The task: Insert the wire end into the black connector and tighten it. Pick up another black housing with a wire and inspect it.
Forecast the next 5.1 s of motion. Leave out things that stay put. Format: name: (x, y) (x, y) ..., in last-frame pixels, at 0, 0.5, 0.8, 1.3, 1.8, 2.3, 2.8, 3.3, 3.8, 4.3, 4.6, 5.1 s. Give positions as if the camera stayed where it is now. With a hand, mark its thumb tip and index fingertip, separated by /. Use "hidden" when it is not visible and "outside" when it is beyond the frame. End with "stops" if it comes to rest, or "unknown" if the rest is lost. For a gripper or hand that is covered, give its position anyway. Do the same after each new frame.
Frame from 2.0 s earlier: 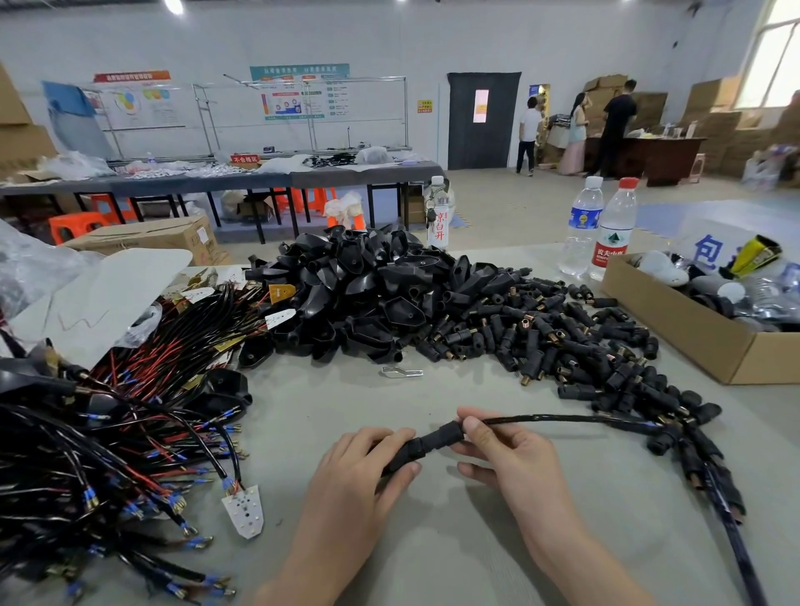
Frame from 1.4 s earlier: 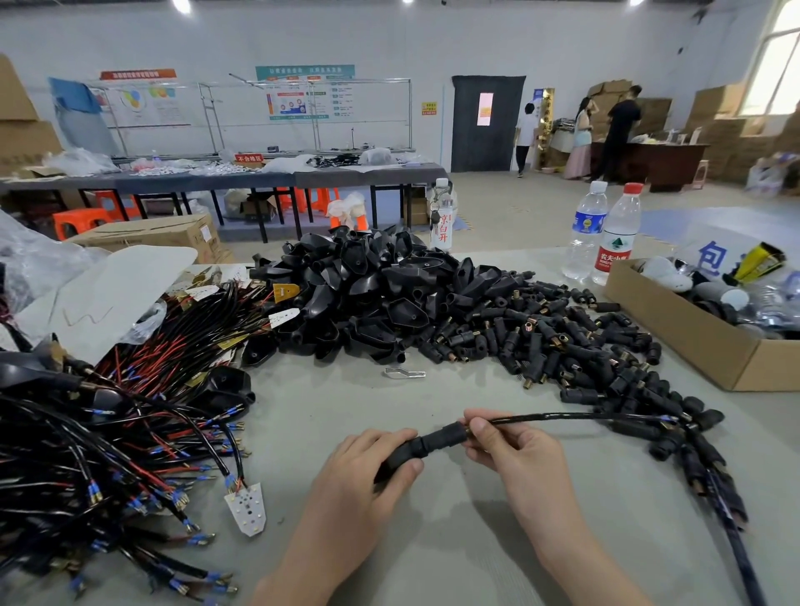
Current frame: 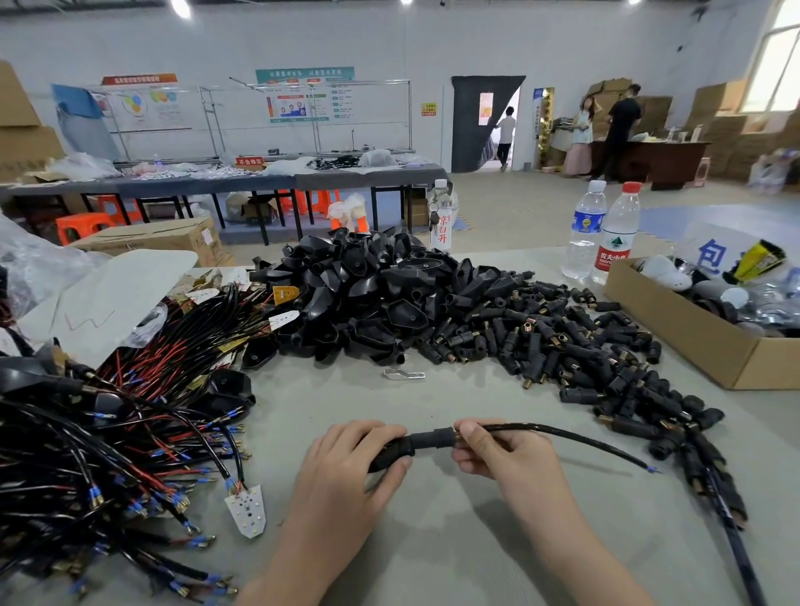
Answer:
black lamp housing with stem and cable: (431, 439) (432, 438) (430, 439) (433, 448) (433, 450) (429, 445) (426, 451) (423, 459) (414, 464) (76, 328) hidden hidden
left hand: (404, 459)/(402, 436) (408, 461)/(398, 433) (409, 463)/(402, 440) (412, 468)/(405, 446) (414, 466)/(412, 447) (410, 463)/(408, 443) (414, 465)/(411, 449) (424, 469)/(413, 466) (409, 499)/(413, 484) (42, 363)/(108, 320) outside/(4, 325) (191, 362)/(201, 351)
right hand: (464, 425)/(454, 433) (462, 432)/(454, 429) (453, 435)/(446, 425) (452, 431)/(448, 442) (454, 423)/(446, 454) (456, 421)/(431, 451) (447, 428)/(425, 462) (433, 444)/(432, 467) (425, 454)/(410, 473) (219, 483)/(189, 466) (217, 486)/(181, 477) (349, 398)/(333, 390)

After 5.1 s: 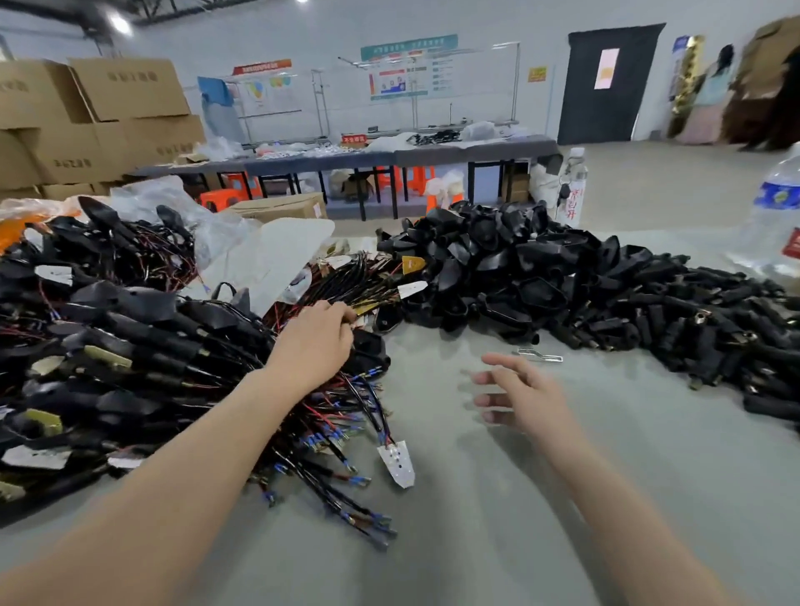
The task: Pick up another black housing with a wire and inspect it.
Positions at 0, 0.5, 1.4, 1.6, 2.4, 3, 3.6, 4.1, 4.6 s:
black and red wire with LED board: hidden hidden (368, 201) (354, 186) (401, 366) (418, 366) (457, 394) (462, 406) (471, 413)
black plastic lamp housing: hidden hidden hidden hidden (532, 317) (620, 380) (608, 412) (593, 427) (598, 420)
left hand: (346, 320)/(351, 312) (358, 315)/(354, 303) (385, 186)/(376, 182) (369, 189)/(383, 197) (434, 362)/(446, 358) (459, 366)/(463, 361) (512, 385)/(522, 393) (508, 383)/(507, 391) (527, 399)/(534, 392)
right hand: (494, 372)/(478, 361) (555, 355)/(542, 339) (561, 368)/(544, 350) (565, 367)/(549, 351) (519, 310)/(527, 307) (620, 404)/(618, 393) (612, 405)/(586, 387) (595, 411)/(593, 391) (612, 396)/(612, 387)

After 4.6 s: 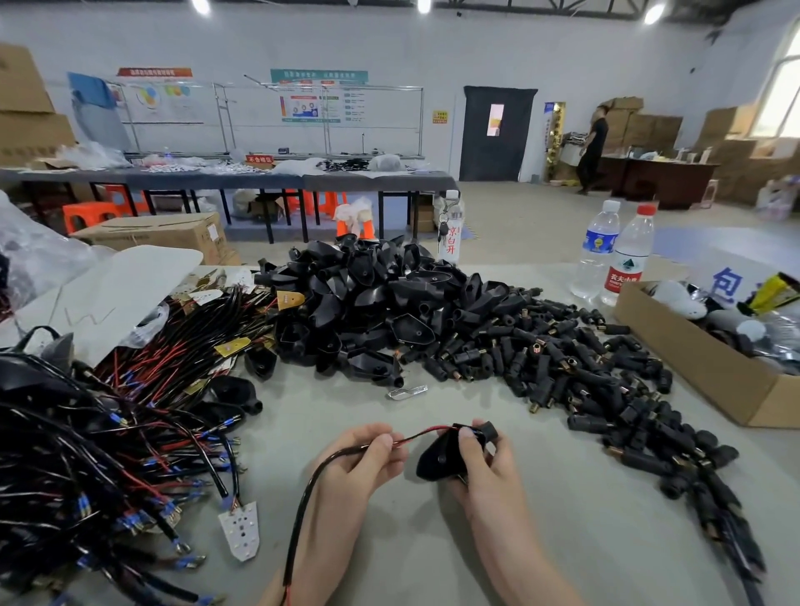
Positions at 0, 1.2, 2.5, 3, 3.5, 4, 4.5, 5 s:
black and red wire with LED board: (325, 464) (326, 466) (383, 491) (386, 494) (376, 481) (394, 447) (434, 436) (460, 430)
black plastic lamp housing: (450, 455) (458, 448) (418, 469) (414, 467) (419, 452) (410, 460) (425, 444) (440, 443)
left hand: (383, 441)/(390, 434) (395, 443)/(404, 436) (440, 487)/(429, 447) (436, 490)/(419, 431) (413, 453)/(413, 446) (398, 434)/(393, 459) (396, 432)/(388, 426) (401, 461)/(387, 423)
right hand: (460, 430)/(462, 420) (451, 456)/(449, 436) (483, 429)/(466, 428) (489, 423)/(472, 420) (496, 425)/(481, 423) (452, 433)/(438, 427) (477, 426)/(461, 421) (501, 425)/(487, 418)

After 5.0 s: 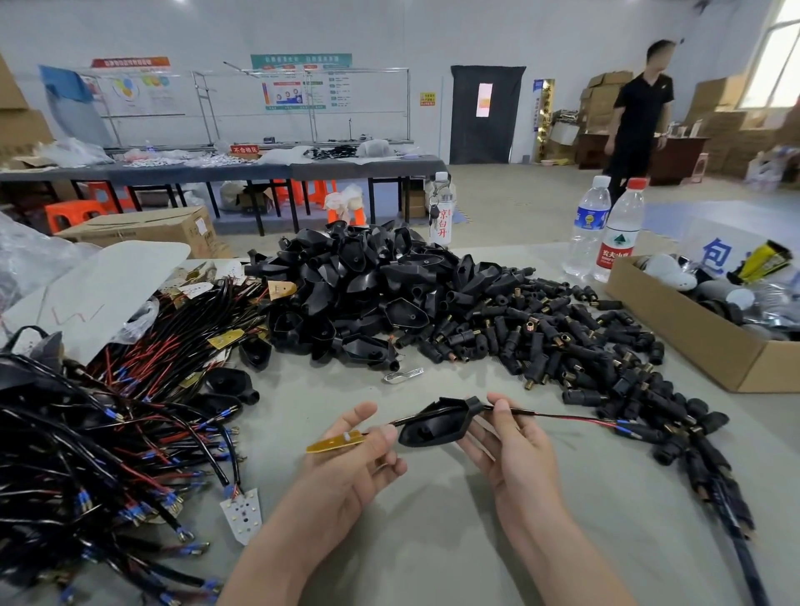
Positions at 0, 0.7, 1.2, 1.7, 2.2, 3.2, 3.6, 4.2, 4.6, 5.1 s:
black and red wire with LED board: (456, 409) (494, 402) (515, 415) (513, 417) (463, 390) (460, 397) (395, 420) (377, 466) (366, 454) (370, 454)
black plastic lamp housing: (438, 422) (436, 418) (403, 442) (396, 439) (346, 416) (332, 418) (275, 460) (260, 461) stops
left hand: (399, 441)/(384, 405) (363, 423)/(377, 401) (378, 426)/(390, 421) (378, 428)/(384, 422) (326, 405)/(328, 398) (310, 400)/(311, 395) (380, 418)/(380, 394) (404, 435)/(412, 438) (384, 420)/(384, 443) (390, 423)/(395, 445)
right hand: (497, 401)/(483, 396) (488, 395)/(476, 394) (449, 416)/(448, 407) (446, 416)/(442, 406) (510, 392)/(484, 388) (530, 390)/(516, 386) (461, 402)/(435, 403) (433, 433)/(418, 422) (531, 380)/(540, 354) (529, 380)/(529, 373)

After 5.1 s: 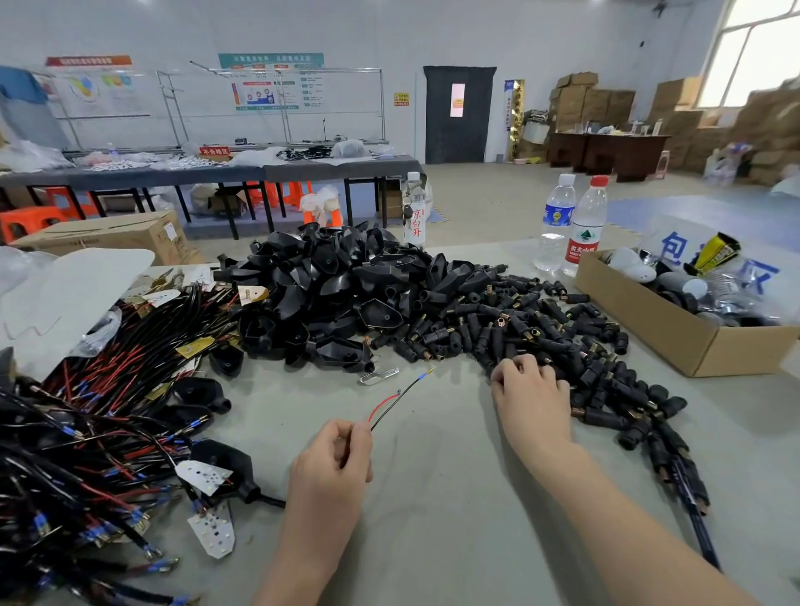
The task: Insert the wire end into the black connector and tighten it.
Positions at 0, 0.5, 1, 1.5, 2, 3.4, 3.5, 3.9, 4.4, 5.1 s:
black and red wire with LED board: (344, 457) (341, 457) (346, 457) (349, 457) (350, 456) (365, 470) (361, 464) (359, 490) (366, 469) (390, 477)
black plastic lamp housing: (225, 471) (224, 471) (223, 473) (226, 470) (228, 472) (233, 470) (235, 473) (243, 474) (252, 476) (263, 475)
black cylindrical connector: (508, 367) (486, 384) (495, 404) (489, 413) (474, 415) (420, 433) (417, 433) (418, 435) (442, 424) (447, 426)
left hand: (363, 425)/(368, 447) (361, 424)/(364, 453) (371, 423)/(365, 453) (374, 425)/(379, 431) (383, 426)/(388, 427) (402, 438)/(407, 424) (394, 432)/(406, 426) (352, 407)/(375, 428) (375, 438)/(378, 459) (400, 447)/(404, 475)
right hand: (501, 375)/(501, 368) (494, 390)/(481, 367) (494, 398)/(482, 387) (486, 400)/(472, 394) (472, 414)/(466, 397) (441, 413)/(410, 404) (450, 406)/(419, 400) (438, 421)/(421, 419) (460, 410)/(439, 404) (463, 409)/(442, 401)

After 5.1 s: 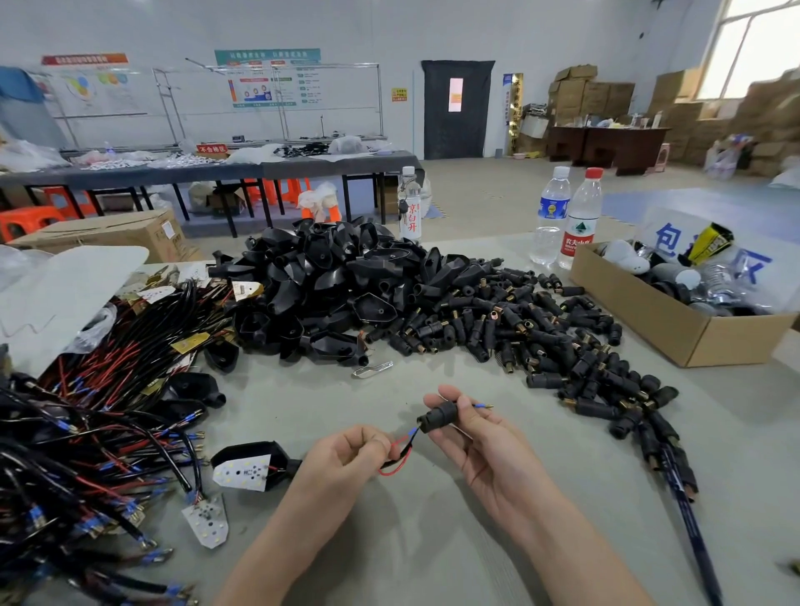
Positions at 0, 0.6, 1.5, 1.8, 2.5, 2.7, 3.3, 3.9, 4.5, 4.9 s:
black and red wire with LED board: (381, 466) (375, 460) (353, 455) (352, 453) (354, 454) (355, 463) (368, 466) (373, 459) (367, 453) (365, 445)
black plastic lamp housing: (254, 465) (252, 466) (240, 468) stops
black cylindrical connector: (439, 416) (437, 415) (422, 419) (419, 421) (415, 421) (418, 420) (407, 427) (402, 429) (426, 411) (427, 410)
left hand: (391, 437)/(395, 464) (376, 424)/(377, 448) (388, 423)/(390, 426) (392, 428)/(389, 426) (391, 432)/(390, 430) (388, 433)/(390, 428) (408, 450)/(408, 434) (400, 451)/(398, 438) (398, 445)/(390, 434) (388, 438)/(386, 441)
right hand: (455, 399)/(434, 392) (458, 397)/(439, 391) (442, 403)/(424, 396) (440, 405)/(423, 400) (438, 406)/(421, 404) (441, 405)/(424, 399) (435, 403)/(413, 400) (456, 392)/(436, 388) stops

